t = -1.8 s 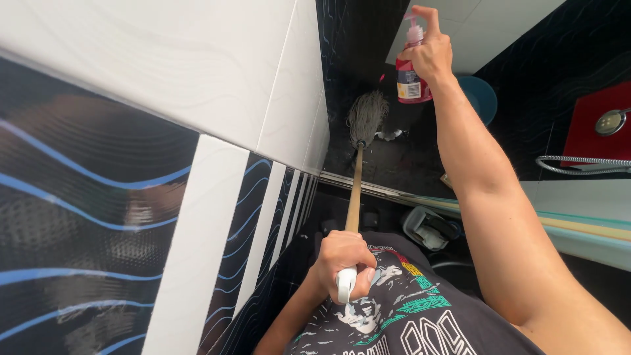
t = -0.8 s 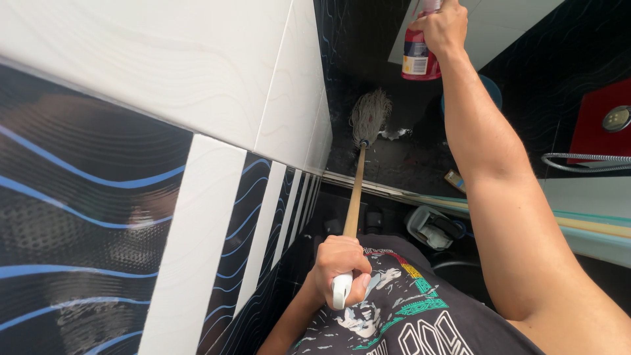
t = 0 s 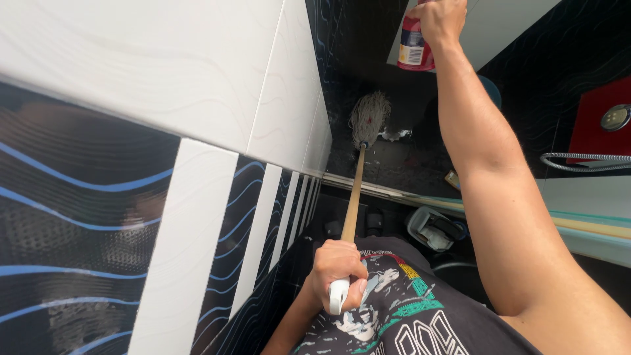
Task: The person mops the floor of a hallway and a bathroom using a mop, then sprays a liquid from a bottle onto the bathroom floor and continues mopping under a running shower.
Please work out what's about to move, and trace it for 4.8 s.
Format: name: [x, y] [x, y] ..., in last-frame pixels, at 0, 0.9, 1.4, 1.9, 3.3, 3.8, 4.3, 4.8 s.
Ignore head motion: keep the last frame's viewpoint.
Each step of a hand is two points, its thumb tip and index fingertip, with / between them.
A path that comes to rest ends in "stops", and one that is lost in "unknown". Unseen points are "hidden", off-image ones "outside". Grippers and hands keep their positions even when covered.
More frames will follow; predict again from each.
string mop with wooden handle: [356, 189] [380, 209] [488, 314] outside [369, 158] [409, 88] [403, 89] [397, 91]
red pump bottle: [416, 40] [409, 152] outside outside hidden hidden hidden hidden
round metal shower knob: [615, 118] [615, 118] [615, 118] [615, 118] [615, 118] [615, 118] outside [630, 100]
left hand: [357, 286]/[358, 280] [370, 281]/[372, 279] outside outside [366, 218]/[360, 222] [377, 158]/[368, 163] unknown
right hand: [413, 10]/[420, 9] [390, 158]/[435, 139] outside outside [390, 85]/[387, 86] [600, 81]/[604, 97] [620, 91]/outside [569, 29]/[541, 10]

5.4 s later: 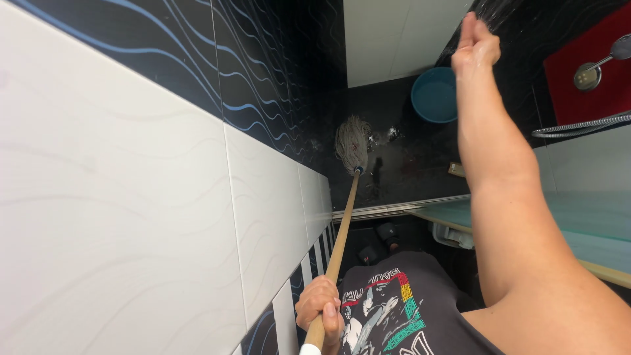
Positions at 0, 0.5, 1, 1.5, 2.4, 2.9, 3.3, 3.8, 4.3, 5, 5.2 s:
string mop with wooden handle: [347, 217] [350, 212] [358, 205] [359, 208] [362, 212] [365, 214] [367, 232] [403, 238] [443, 248] [402, 228] [408, 239]
left hand: [333, 302]/[335, 303] [339, 295]/[340, 298] [344, 292]/[344, 296] [347, 295]/[347, 301] [362, 299]/[360, 302] [370, 302]/[367, 308] [359, 299]/[359, 297] outside outside [445, 311]/[437, 310] [452, 313]/[444, 311]
right hand: [486, 21]/[478, 18] outside outside outside [373, 68]/[377, 68] [335, 110]/[312, 84] [349, 177]/[339, 176] [356, 221]/[357, 216] [381, 229]/[388, 224] [394, 254]/[394, 239] [403, 272]/[401, 252]

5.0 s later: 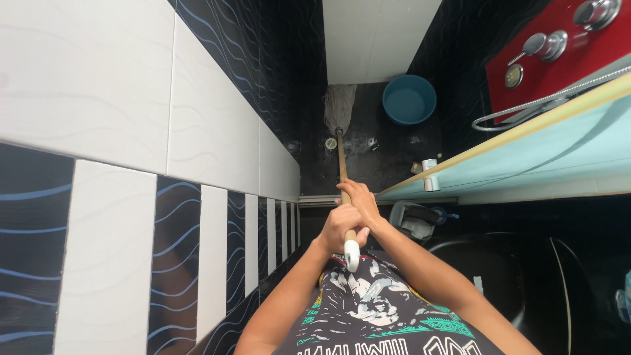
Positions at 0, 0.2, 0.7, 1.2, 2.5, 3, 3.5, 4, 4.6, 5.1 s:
string mop with wooden handle: [342, 168] [344, 172] [347, 175] [345, 172] [340, 108] [353, 111] [353, 112] [350, 107] [351, 110] [355, 110]
left hand: [365, 230]/[358, 228] [370, 231]/[363, 229] [383, 240]/[371, 240] [373, 236]/[365, 238] [370, 176]/[357, 173] [394, 182]/[379, 181] [391, 196]/[383, 187] [386, 185]/[377, 179] [387, 177]/[375, 172] [383, 184]/[375, 180]
right hand: [337, 200]/[339, 187] [340, 210]/[340, 191] [346, 216]/[347, 210] [341, 219]/[343, 217] [333, 153]/[345, 156] [348, 164]/[363, 163] [351, 175]/[365, 168] [348, 170]/[363, 162] [345, 161]/[361, 160] [346, 171]/[362, 167]

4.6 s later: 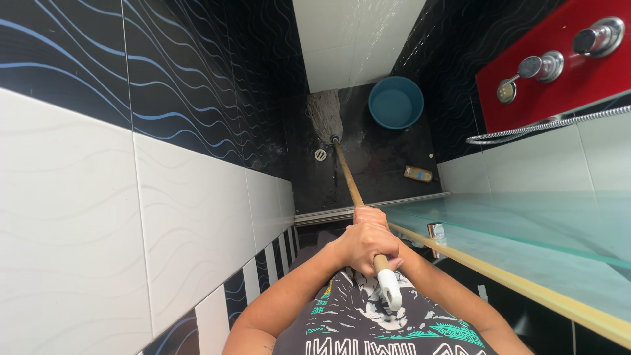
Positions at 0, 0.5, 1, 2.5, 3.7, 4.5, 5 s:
string mop with wooden handle: [349, 179] [353, 181] [351, 181] [285, 110] [313, 106] [329, 116] [321, 120]
left hand: [398, 264]/[384, 258] [397, 280]/[387, 273] [395, 268]/[383, 260] [261, 96]/[249, 110] [336, 101]/[326, 112] [358, 107]/[339, 119] [335, 106]/[330, 113]
right hand: [347, 232]/[364, 229] [349, 241]/[366, 236] [353, 240]/[363, 228] [343, 216]/[345, 212] [346, 101]/[336, 117] [342, 108]/[313, 93] [319, 127]/[332, 118]

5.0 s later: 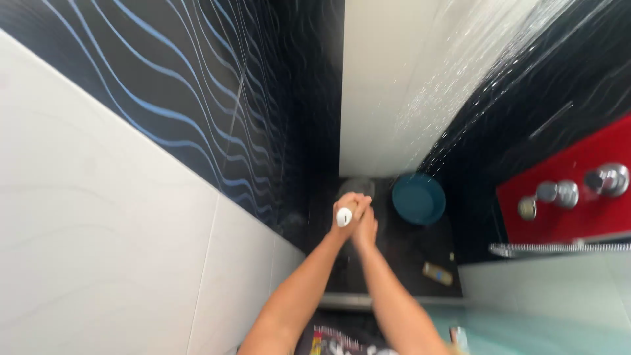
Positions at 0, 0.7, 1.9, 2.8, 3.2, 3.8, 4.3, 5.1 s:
string mop with wooden handle: [351, 205] [348, 187] [371, 222] [366, 221] [365, 218] [365, 218] [386, 223] [345, 211]
left hand: [366, 196]/[361, 201] [371, 198]/[357, 201] [392, 234]/[379, 241] [381, 225]/[375, 231] [379, 225]/[373, 230] [383, 227]/[375, 236] [402, 240]/[393, 248] [355, 201]/[353, 208]
right hand: [347, 210]/[360, 204] [348, 236]/[357, 222] [374, 302]/[377, 306] [357, 266]/[365, 271] [346, 260]/[357, 267] [364, 278]/[376, 281] [390, 305]/[399, 316] [348, 268]/[360, 249]

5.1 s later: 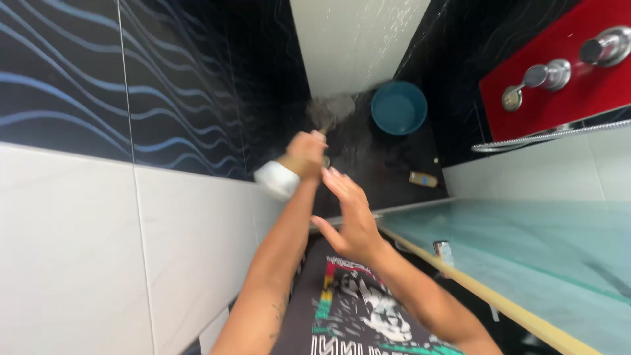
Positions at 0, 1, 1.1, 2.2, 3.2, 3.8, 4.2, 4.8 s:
string mop with wooden handle: [311, 146] [306, 153] [289, 140] [354, 197] [337, 179] [336, 156] [336, 151] [335, 161]
left hand: [320, 133]/[319, 140] [328, 143]/[322, 157] [322, 134]/[314, 148] [372, 178]/[364, 191] [351, 172]/[350, 179] [352, 156]/[343, 157] [351, 164]/[344, 163] [351, 164]/[342, 154]
right hand: [314, 214]/[324, 192] [336, 195]/[345, 184] [335, 196]/[345, 184] [363, 285]/[378, 274] [320, 290]/[333, 272] [330, 218]/[344, 218] [318, 215]/[333, 221] [318, 209]/[333, 210]

